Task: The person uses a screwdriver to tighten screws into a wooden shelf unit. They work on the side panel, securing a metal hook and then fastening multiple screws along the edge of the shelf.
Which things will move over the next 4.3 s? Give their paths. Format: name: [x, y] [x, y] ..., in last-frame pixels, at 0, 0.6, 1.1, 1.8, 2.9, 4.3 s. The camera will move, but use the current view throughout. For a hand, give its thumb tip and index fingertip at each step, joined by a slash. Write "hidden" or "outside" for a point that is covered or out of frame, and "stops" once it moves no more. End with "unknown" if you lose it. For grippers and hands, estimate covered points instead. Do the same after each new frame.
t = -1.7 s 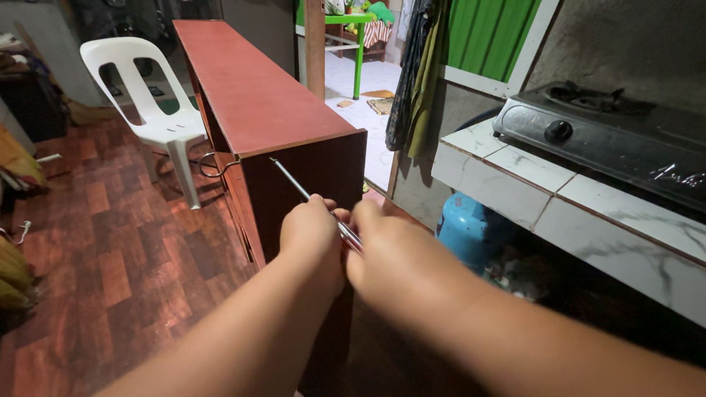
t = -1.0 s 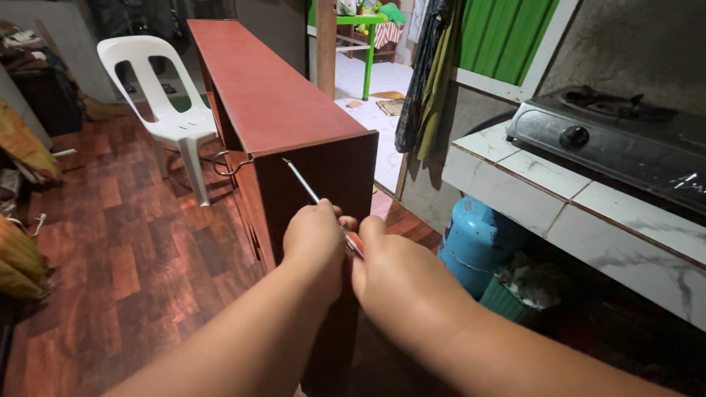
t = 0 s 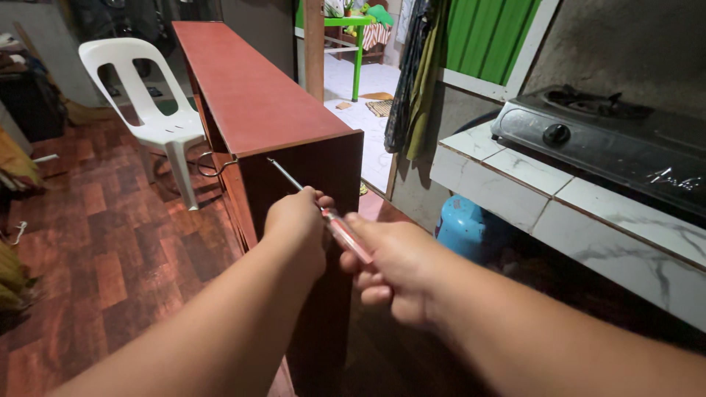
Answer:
red-handled screwdriver: [327, 214] [325, 216] [330, 211] [358, 196] [342, 210] [331, 218]
left hand: [312, 189]/[322, 195] [305, 192]/[316, 196] [274, 185]/[288, 200] [212, 170]/[226, 163] [209, 175]/[231, 165] [215, 172]/[238, 166]
right hand: [348, 218]/[342, 241] [355, 216]/[344, 239] [343, 232]/[353, 237] [381, 207]/[378, 214] [345, 211]/[352, 221] [329, 229]/[352, 245]

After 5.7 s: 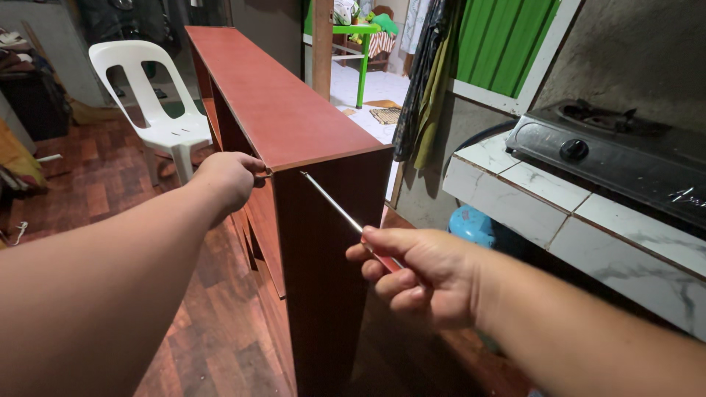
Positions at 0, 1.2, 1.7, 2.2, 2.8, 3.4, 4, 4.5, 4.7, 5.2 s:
red-handled screwdriver: [363, 232] [358, 236] [353, 245] [345, 243] [355, 249] [352, 233] [361, 231] [371, 223] [371, 226] [374, 238]
right hand: [369, 235]/[365, 255] [369, 242]/[368, 264] [344, 251]/[356, 267] [349, 245]/[349, 269] [347, 256]/[359, 269] [359, 233]/[362, 253] [365, 211]/[349, 231] [366, 235]/[369, 241] [367, 218]/[350, 233] [366, 247]/[379, 247]

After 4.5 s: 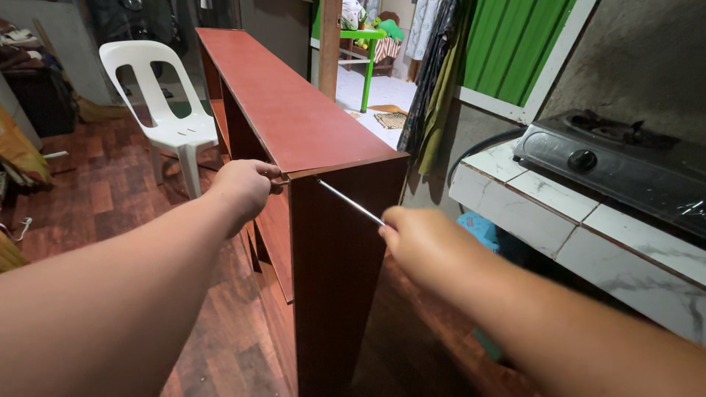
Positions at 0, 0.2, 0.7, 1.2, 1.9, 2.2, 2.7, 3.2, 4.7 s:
red-handled screwdriver: [384, 225] [385, 228] [387, 240] [372, 233] [388, 241] [394, 243] [383, 243] stops
right hand: [379, 237]/[381, 243] [382, 219]/[364, 234] [379, 248]/[391, 249] [375, 229]/[372, 254] [422, 237]/[423, 264] [411, 265]/[410, 265] [394, 262]/[395, 264] [395, 263]/[400, 262] [382, 265]/[392, 271]

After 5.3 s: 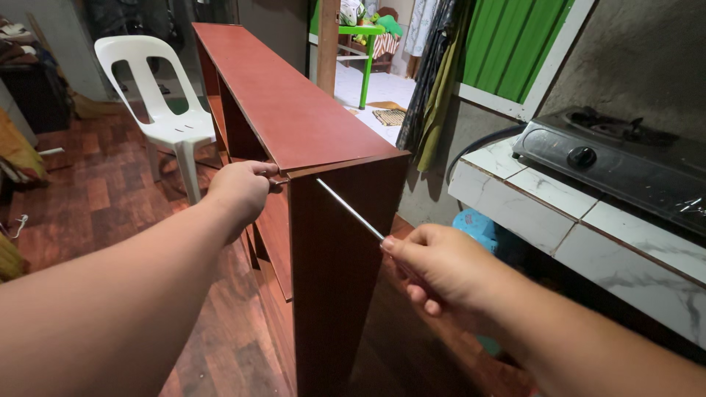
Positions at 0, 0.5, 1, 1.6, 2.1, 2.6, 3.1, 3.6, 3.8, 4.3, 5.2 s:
red-handled screwdriver: [383, 239] [374, 246] [358, 234] [376, 222] [376, 220] [348, 218] [338, 237] [336, 228] [340, 241] [394, 236] [390, 250]
left hand: [262, 179]/[279, 171] [259, 183]/[276, 171] [261, 178]/[281, 168] [272, 170]/[289, 163] [272, 170]/[287, 159] [254, 167]/[271, 159] [240, 178]/[250, 161] [333, 208]/[354, 225] [338, 211]/[353, 229] [240, 109]/[257, 130] [283, 137]/[294, 146]
right hand: [384, 243]/[396, 263] [375, 243]/[378, 270] [357, 232]/[357, 259] [383, 227]/[377, 244] [382, 226]/[380, 244] [339, 223]/[339, 240] [330, 239]/[325, 259] [339, 229]/[338, 250] [345, 258]/[347, 275] [400, 251]/[403, 250] [413, 243]/[383, 266]

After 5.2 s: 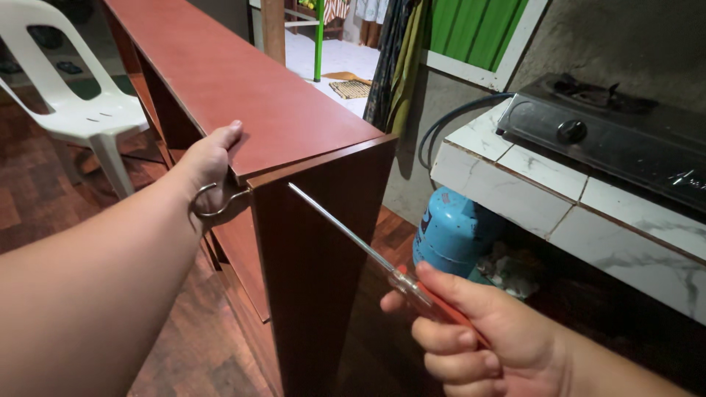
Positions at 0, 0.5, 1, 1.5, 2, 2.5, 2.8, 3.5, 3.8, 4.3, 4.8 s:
red-handled screwdriver: [397, 276] [394, 258] [406, 252] [381, 290] [393, 272] [388, 285] [396, 253] [393, 280] [381, 264] [382, 287] [377, 254]
right hand: [425, 263]/[391, 299] [407, 272]/[415, 286] [409, 280]/[429, 275] [402, 276]/[396, 318] [390, 286]/[396, 295] [385, 306]/[377, 309] [396, 281]/[404, 272] [411, 291]/[406, 296] [384, 276]/[374, 279] [386, 295]/[375, 302] [377, 254]/[356, 270]

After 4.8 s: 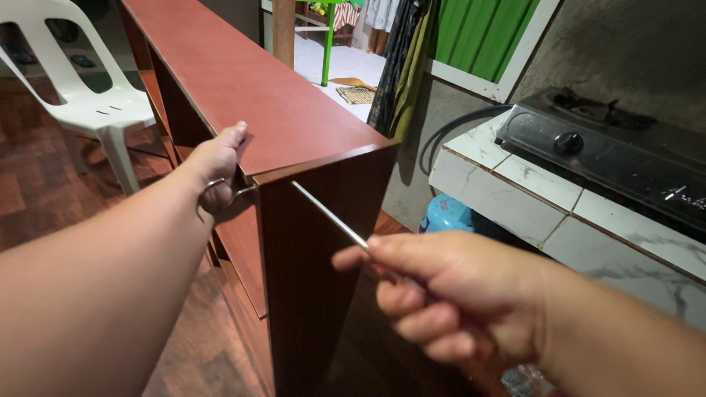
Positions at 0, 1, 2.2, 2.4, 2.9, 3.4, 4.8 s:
red-handled screwdriver: [370, 250] [401, 258] [400, 247] [396, 245] [398, 242] [400, 234] [383, 262]
right hand: [370, 250]/[349, 265] [429, 298]/[413, 249] [425, 289]/[418, 254] [422, 291]/[420, 249] [427, 260]/[414, 270] [411, 258]/[428, 255] [392, 267]/[398, 298]

